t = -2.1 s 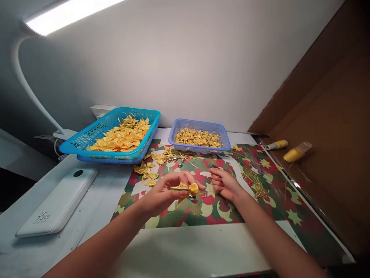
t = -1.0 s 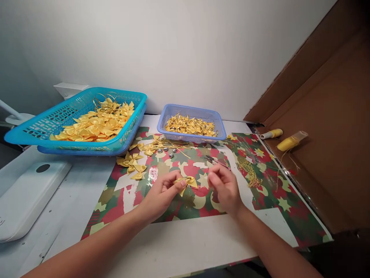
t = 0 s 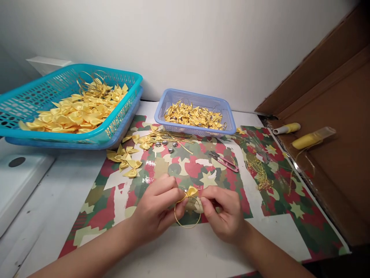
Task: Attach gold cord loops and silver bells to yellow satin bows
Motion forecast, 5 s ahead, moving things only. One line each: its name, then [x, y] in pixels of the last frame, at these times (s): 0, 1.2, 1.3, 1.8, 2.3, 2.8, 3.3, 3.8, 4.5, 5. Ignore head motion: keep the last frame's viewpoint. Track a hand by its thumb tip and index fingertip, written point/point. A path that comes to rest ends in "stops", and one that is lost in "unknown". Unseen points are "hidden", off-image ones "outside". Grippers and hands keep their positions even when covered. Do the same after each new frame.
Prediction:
yellow satin bow with silver bell: [192, 194] [190, 198] [190, 198] [191, 197] [190, 196] [190, 195] [189, 193] [188, 190] [189, 192] [187, 186]
thin gold cord: [187, 223] [175, 191] [175, 191] [174, 188] [173, 188] [173, 189] [172, 186] [176, 196] [187, 189] [178, 192]
left hand: [182, 197]/[183, 208] [185, 191]/[174, 205] [186, 192]/[174, 205] [187, 190]/[176, 203] [186, 192]/[176, 203] [190, 192]/[178, 203] [185, 187]/[176, 202] [185, 186]/[178, 202] [185, 191]/[185, 201] [182, 184]/[180, 197]
right hand: [205, 200]/[205, 211] [199, 195]/[199, 206] [200, 195]/[199, 206] [205, 196]/[199, 207] [197, 195]/[197, 205] [196, 192]/[197, 202] [196, 190]/[196, 201] [206, 193]/[200, 191] [198, 189]/[193, 194] [201, 190]/[197, 178]

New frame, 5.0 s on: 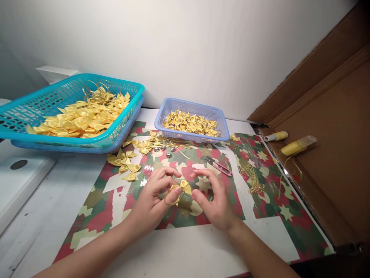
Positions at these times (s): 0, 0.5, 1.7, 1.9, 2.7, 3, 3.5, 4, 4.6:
yellow satin bow with silver bell: [184, 188] [178, 183] [180, 188] [179, 187] [181, 181] [174, 172] [177, 175] [173, 169] [172, 168]
thin gold cord: [175, 195] [172, 195] [183, 207] [183, 206] [193, 187] [186, 191] [182, 196] [184, 192] [201, 189]
left hand: [179, 187]/[177, 199] [174, 183]/[172, 194] [179, 187]/[178, 196] [178, 186]/[176, 196] [179, 178]/[177, 189] [169, 173]/[169, 181] [169, 178]/[170, 186] [170, 168]/[166, 178] [171, 165]/[168, 173]
right hand: [197, 192]/[193, 181] [188, 205]/[177, 200] [186, 188]/[182, 190] [186, 187]/[181, 187] [213, 181]/[209, 186] [212, 203]/[209, 211] [194, 215]/[191, 226] [194, 232]/[189, 246] [238, 230]/[233, 242]

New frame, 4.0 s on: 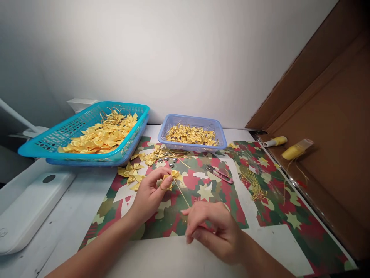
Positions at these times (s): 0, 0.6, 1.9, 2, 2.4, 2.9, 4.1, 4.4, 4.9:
yellow satin bow with silver bell: [175, 177] [174, 176] [177, 179] [176, 177] [171, 174] [170, 176] [187, 185] stops
thin gold cord: [184, 197] [198, 192] [188, 193] [187, 198] [194, 204] [215, 188] [234, 178] [229, 177] [180, 180]
left hand: [172, 176]/[169, 185] [173, 173]/[171, 182] [175, 178]/[171, 189] [173, 175]/[170, 185] [170, 172]/[169, 179] [172, 172]/[167, 182] [187, 184]/[185, 183] [188, 181]/[185, 182] [190, 187]/[186, 185]
right hand: [192, 230]/[186, 242] [227, 225]/[219, 233] [202, 211]/[192, 218] [210, 223]/[200, 231] [228, 251]/[222, 264] [294, 227]/[295, 239] [305, 176]/[309, 177] [292, 176]/[292, 179] [196, 193]/[192, 197]

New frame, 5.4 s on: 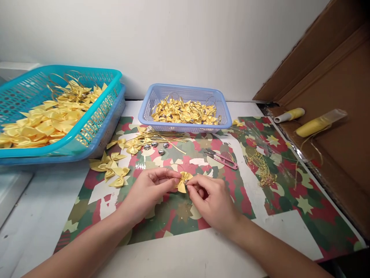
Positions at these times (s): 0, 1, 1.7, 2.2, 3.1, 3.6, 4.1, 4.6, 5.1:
thin gold cord: [176, 179] [177, 174] [176, 175] [179, 180] [174, 167] stops
left hand: [182, 179]/[181, 180] [186, 181]/[184, 175] [187, 181]/[183, 175] [187, 183]/[183, 182] [185, 184]/[185, 186] [184, 182]/[184, 185] [184, 181]/[184, 185] [184, 183]/[184, 187] [182, 180]/[182, 183]

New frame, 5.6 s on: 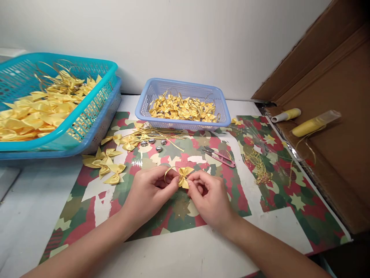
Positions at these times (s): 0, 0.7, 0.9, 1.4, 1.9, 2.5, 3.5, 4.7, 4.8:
thin gold cord: [169, 171] [170, 174] [172, 177] [169, 171] [174, 171] [176, 171] [179, 181] [188, 187] [194, 181]
left hand: [179, 178]/[178, 184] [176, 180]/[173, 192] [178, 182]/[175, 194] [187, 176]/[185, 183] [188, 177]/[185, 182] [183, 179]/[177, 182] [180, 185]/[177, 191] stops
right hand: [190, 183]/[188, 189] [186, 184]/[186, 189] [185, 183]/[185, 189] [189, 181]/[187, 186] [190, 178]/[186, 186] [191, 177]/[187, 187] [190, 179]/[185, 183] [198, 181]/[190, 185] [211, 183]/[202, 189]

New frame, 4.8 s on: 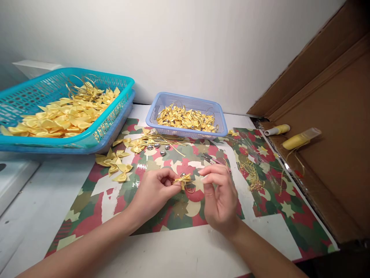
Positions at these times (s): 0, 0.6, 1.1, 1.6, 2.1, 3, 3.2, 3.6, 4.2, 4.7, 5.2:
yellow satin bow with silver bell: [184, 181] [182, 180] [180, 186] [176, 182] [166, 181] [162, 164] [156, 165] [157, 166] [156, 165] [156, 166] [158, 163]
thin gold cord: [194, 181] [221, 172] [228, 171] [211, 170] [176, 140] [173, 148] [173, 148] [166, 147] [171, 146] [168, 148] [171, 147]
left hand: [180, 185]/[178, 188] [179, 183]/[174, 186] [177, 188]/[172, 190] [178, 182]/[166, 194] [179, 136]/[179, 158] [170, 132]/[169, 148] [166, 136]/[162, 151] [164, 141]/[164, 153] [163, 146]/[155, 153] [165, 151]/[150, 157] [167, 144]/[154, 154]
right hand: [209, 182]/[202, 185] [295, 163]/[292, 168] [307, 161]/[304, 166] [263, 148]/[262, 151] [196, 109]/[195, 117] [173, 135]/[169, 136] [171, 142]/[168, 139] [170, 144]/[173, 148] [177, 137]/[180, 144] [170, 141]/[173, 146] [166, 140]/[167, 142]

